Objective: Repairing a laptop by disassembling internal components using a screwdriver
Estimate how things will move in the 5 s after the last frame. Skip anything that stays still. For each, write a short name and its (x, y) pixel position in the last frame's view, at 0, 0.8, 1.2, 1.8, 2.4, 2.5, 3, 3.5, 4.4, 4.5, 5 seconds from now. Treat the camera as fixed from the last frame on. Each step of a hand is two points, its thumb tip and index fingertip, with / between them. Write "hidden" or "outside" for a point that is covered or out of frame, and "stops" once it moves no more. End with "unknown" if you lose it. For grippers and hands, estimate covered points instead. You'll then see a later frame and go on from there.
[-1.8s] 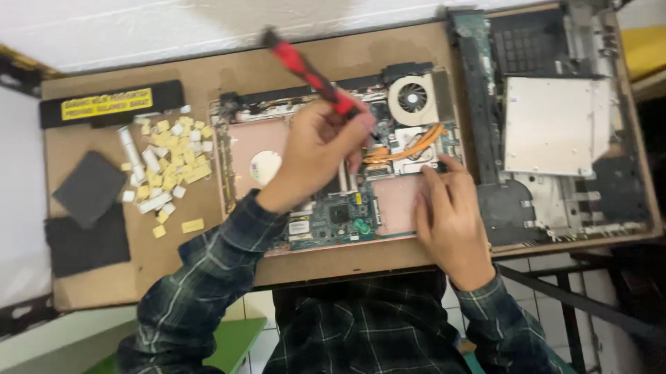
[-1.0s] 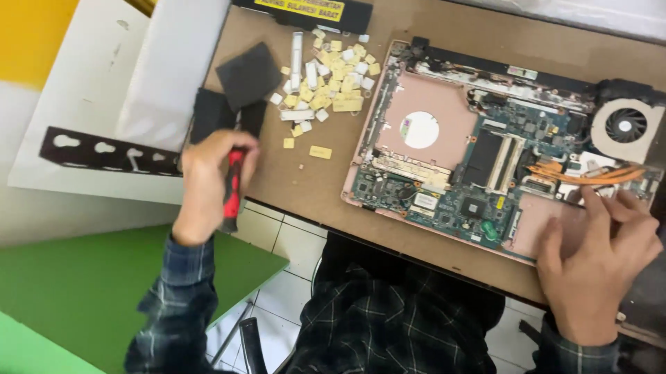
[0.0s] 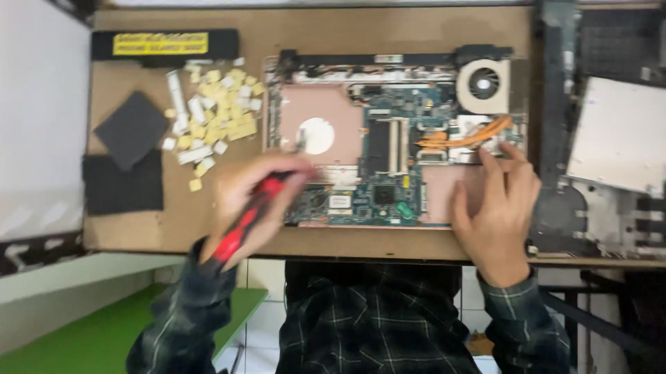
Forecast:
red and black screwdriver: (260, 203) (476, 72) (498, 92) (516, 102) (528, 106) (528, 106) (549, 100) (560, 97) (395, 23) (382, 22) outside
left hand: (302, 173)/(309, 173) (518, 101)/(521, 94) (514, 126)/(502, 125) (508, 136)/(498, 134) (513, 136)/(509, 128) (514, 137)/(509, 129) (529, 152)/(501, 126) (536, 128)/(515, 120) (419, 52)/(409, 35) (402, 51)/(395, 27) outside
right hand: (462, 181)/(480, 151) (477, 188)/(499, 161) (555, 167)/(556, 130) (524, 111)/(525, 85) (540, 111)/(531, 101) (539, 112)/(533, 101) (559, 94)/(535, 104) (582, 93)/(555, 80) (525, 108)/(522, 93) (508, 110)/(507, 99) (474, 136)/(474, 127)

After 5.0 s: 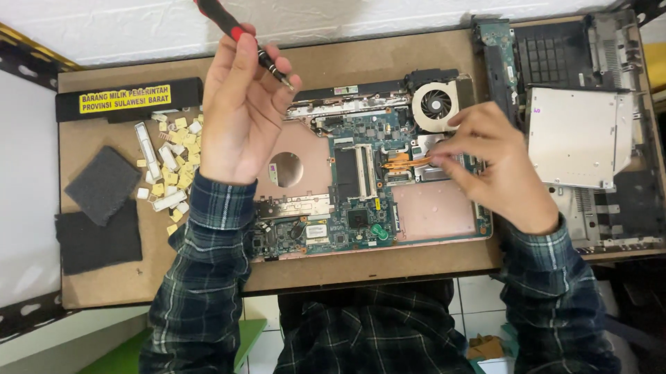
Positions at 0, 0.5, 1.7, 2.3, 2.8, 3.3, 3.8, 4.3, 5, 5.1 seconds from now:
red and black screwdriver: (241, 37) (253, 45) (220, 38) (343, 63) (418, 84) (415, 84) (415, 85) (444, 104) (461, 104) (461, 99)
left hand: (246, 45)/(251, 37) (261, 54)/(260, 44) (249, 50)/(235, 37) (375, 93)/(365, 75) (429, 108)/(433, 95) (427, 109)/(430, 92) (430, 109)/(429, 94) (439, 123)/(437, 106) (448, 122)/(438, 117) (447, 122)/(436, 118)
right hand: (432, 163)/(431, 155) (414, 186)/(409, 176) (424, 180)/(423, 162) (472, 144)/(477, 117) (474, 147)/(475, 117) (472, 153)/(470, 123) (472, 152)/(471, 124) (482, 143)/(473, 118) (490, 92)/(462, 90) (478, 87)/(465, 88)

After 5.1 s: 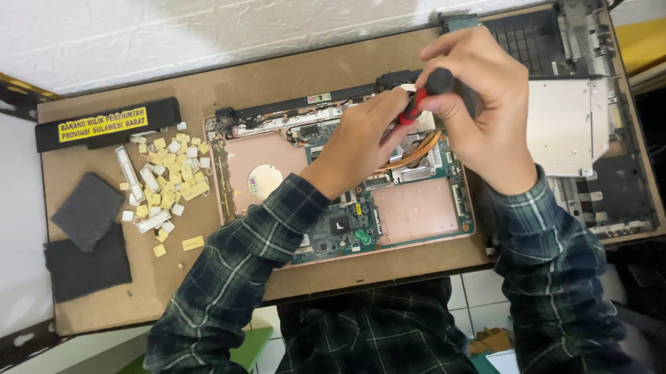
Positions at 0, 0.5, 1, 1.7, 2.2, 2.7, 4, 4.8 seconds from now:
red and black screwdriver: (420, 101) (419, 105) (353, 59) (405, 92) (434, 115) (445, 109) (344, 18) (292, 95)
left hand: (414, 122)/(402, 120) (413, 120)/(403, 113) (388, 78)/(373, 72) (429, 123)/(424, 99) (442, 141)/(429, 126) (445, 139)/(436, 123) (373, 53)/(367, 38) (283, 126)/(293, 115)
right hand: (426, 90)/(419, 90) (430, 96)/(417, 95) (425, 71)/(418, 52) (435, 72)/(420, 62) (432, 72)/(419, 66) (430, 72)/(417, 67) (417, 108)/(420, 77) (411, 113)/(424, 113)

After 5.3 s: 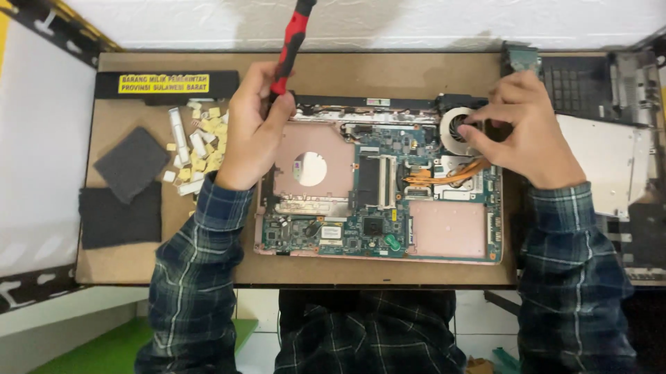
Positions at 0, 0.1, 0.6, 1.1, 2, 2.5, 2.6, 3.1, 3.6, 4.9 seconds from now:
red and black screwdriver: (290, 50) (287, 54) (289, 57) (284, 57) (134, 177) (237, 169) stops
dark gray square cleaning pad: (132, 164) (132, 164) (132, 164) (132, 164) (132, 164) (132, 164) (143, 159) (225, 108) hidden hidden
left hand: (288, 93)/(293, 74) (285, 93)/(291, 74) (285, 96)/(288, 80) (282, 95)/(286, 73) (134, 200)/(132, 182) (168, 189)/(169, 171) (160, 183)/(128, 151) (211, 119)/(203, 101) (474, 145)/(472, 142) (486, 133)/(487, 136)
right hand: (459, 129)/(466, 120) (467, 125)/(473, 127) (459, 136)/(453, 96) (468, 129)/(463, 87) (492, 104)/(469, 97) (487, 108)/(472, 101) (491, 103)/(480, 97) (484, 121)/(498, 87) (489, 127)/(498, 91) (486, 127)/(499, 87)

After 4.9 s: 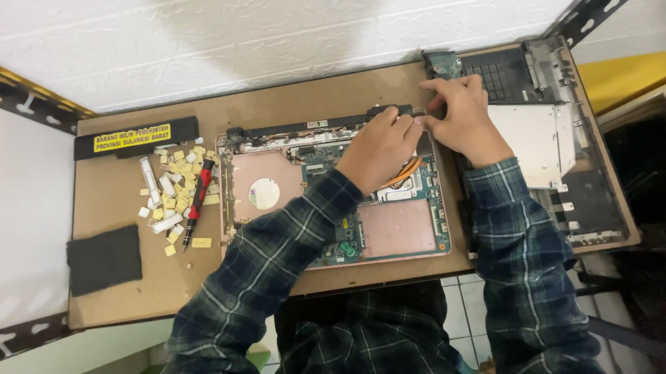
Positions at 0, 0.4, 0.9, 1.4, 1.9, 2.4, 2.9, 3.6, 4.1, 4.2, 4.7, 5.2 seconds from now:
dark gray square cleaning pad: hidden hidden hidden (394, 133) (390, 148) (402, 154) (399, 147) (385, 142) (392, 151) (383, 157) (398, 129) (418, 149)
left hand: (411, 132)/(412, 135) (424, 130)/(425, 129) (426, 161)/(435, 166) (382, 133)/(388, 131) (387, 145)/(382, 151) (394, 155)/(389, 165) (420, 161)/(409, 162) (375, 130)/(376, 138) (386, 160)/(383, 160) (383, 164)/(380, 166) (396, 139)/(395, 145) (414, 144)/(410, 146)
right hand: (420, 126)/(423, 90) (440, 81)/(457, 59) (431, 89)/(442, 70) (415, 128)/(424, 95) (413, 129)/(420, 87) (411, 131)/(420, 91) (411, 129)/(422, 91) (412, 131)/(420, 94) (411, 131)/(421, 94) (411, 129)/(421, 92) (413, 128)/(421, 92) (415, 118)/(427, 89)

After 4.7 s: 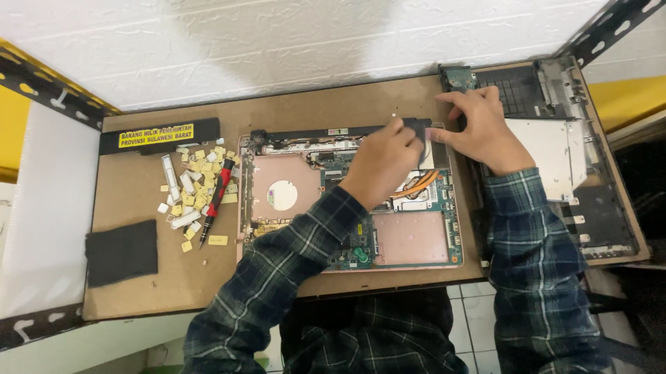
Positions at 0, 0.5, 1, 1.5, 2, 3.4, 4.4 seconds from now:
dark gray square cleaning pad: (414, 137) (434, 157) (356, 156) (238, 191) (240, 192) (270, 212) (314, 200)
left hand: (412, 147)/(411, 153) (430, 152)/(427, 154) (346, 158)/(377, 149) (231, 179)/(227, 185) (232, 179)/(234, 187) (252, 211)/(267, 202) (304, 200)/(316, 201)
right hand: (428, 137)/(437, 104) (431, 128)/(442, 101) (426, 141)/(432, 110) (429, 177)/(418, 115) (428, 163)/(427, 97) stops

